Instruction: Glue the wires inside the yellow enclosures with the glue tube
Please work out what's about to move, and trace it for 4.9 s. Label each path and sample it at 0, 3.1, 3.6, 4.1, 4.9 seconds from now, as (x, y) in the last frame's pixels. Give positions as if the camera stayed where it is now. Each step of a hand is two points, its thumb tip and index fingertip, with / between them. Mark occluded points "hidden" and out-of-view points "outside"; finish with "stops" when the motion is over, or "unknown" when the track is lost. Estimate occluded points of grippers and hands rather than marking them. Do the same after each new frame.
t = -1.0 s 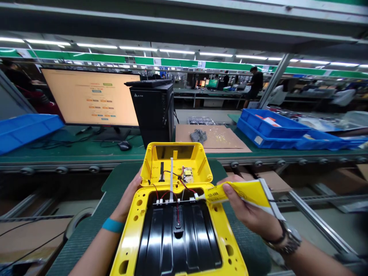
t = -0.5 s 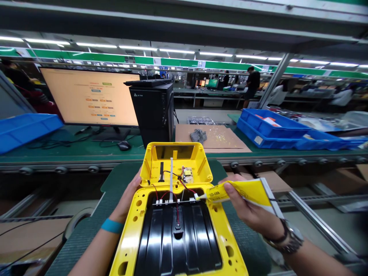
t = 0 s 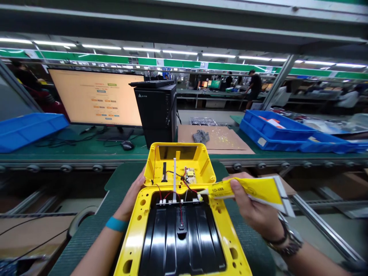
yellow glue tube: (252, 189) outside outside (364, 212) (227, 144)
open yellow enclosure: (181, 215) (232, 206) outside (348, 140) (348, 140)
green conveyor pallet: (175, 230) (175, 230) (350, 231) (332, 156) (332, 156)
right hand: (232, 183)/(225, 183) outside outside (350, 200)/(332, 202) (223, 140)/(221, 145)

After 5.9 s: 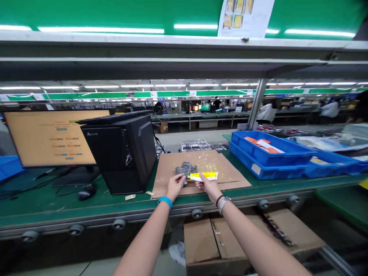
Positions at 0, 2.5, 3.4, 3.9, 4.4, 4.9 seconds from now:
yellow glue tube: (204, 176) hidden outside stops
gray rag: (186, 169) (155, 218) stops
right hand: (198, 173)/(197, 179) outside/(125, 256) unknown

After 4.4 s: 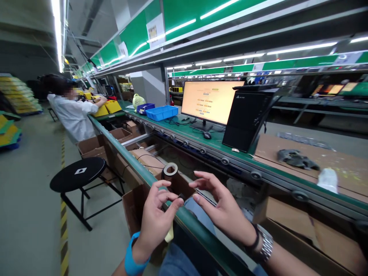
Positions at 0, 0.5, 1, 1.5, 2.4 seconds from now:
small piece of black tape: (181, 198) (191, 204) (191, 210) (150, 188) (152, 191)
left hand: (181, 197)/(170, 185) (186, 203)/(189, 202) (190, 208)/(191, 215) (151, 184)/(142, 179) (153, 189)/(146, 192)
right hand: (195, 196)/(195, 174) (197, 202)/(205, 170) (201, 208)/(195, 195) (182, 231)/(184, 195) (182, 253)/(169, 212)

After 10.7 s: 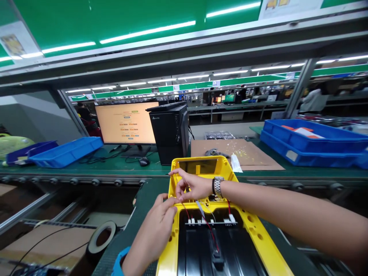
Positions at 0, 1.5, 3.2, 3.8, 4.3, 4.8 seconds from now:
right hand: (179, 203)/(168, 179) (177, 206)/(170, 178) (239, 190)/(231, 179) (224, 191)/(214, 194) (241, 162)/(239, 160) (234, 165)/(232, 162)

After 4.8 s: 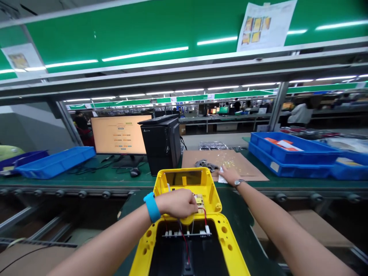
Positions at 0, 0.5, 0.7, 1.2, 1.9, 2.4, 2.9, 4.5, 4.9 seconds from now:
yellow glue tube: (222, 176) (223, 149) (193, 165) (180, 177) (178, 178) (175, 183) (242, 200) (247, 223) (242, 221)
open yellow enclosure: (187, 238) (187, 238) (191, 241) (194, 241) (193, 241) (193, 242) stops
left hand: (198, 211)/(189, 217) (169, 186)/(169, 178) (156, 194)/(161, 187) (155, 199)/(162, 190) (155, 199)/(162, 191) stops
right hand: (222, 176)/(220, 173) (218, 148)/(218, 151) (189, 166)/(195, 171) (178, 180)/(182, 181) (178, 182)/(181, 183) (178, 185)/(178, 184) (221, 197)/(221, 198) (231, 222)/(231, 232) (222, 213)/(220, 214)

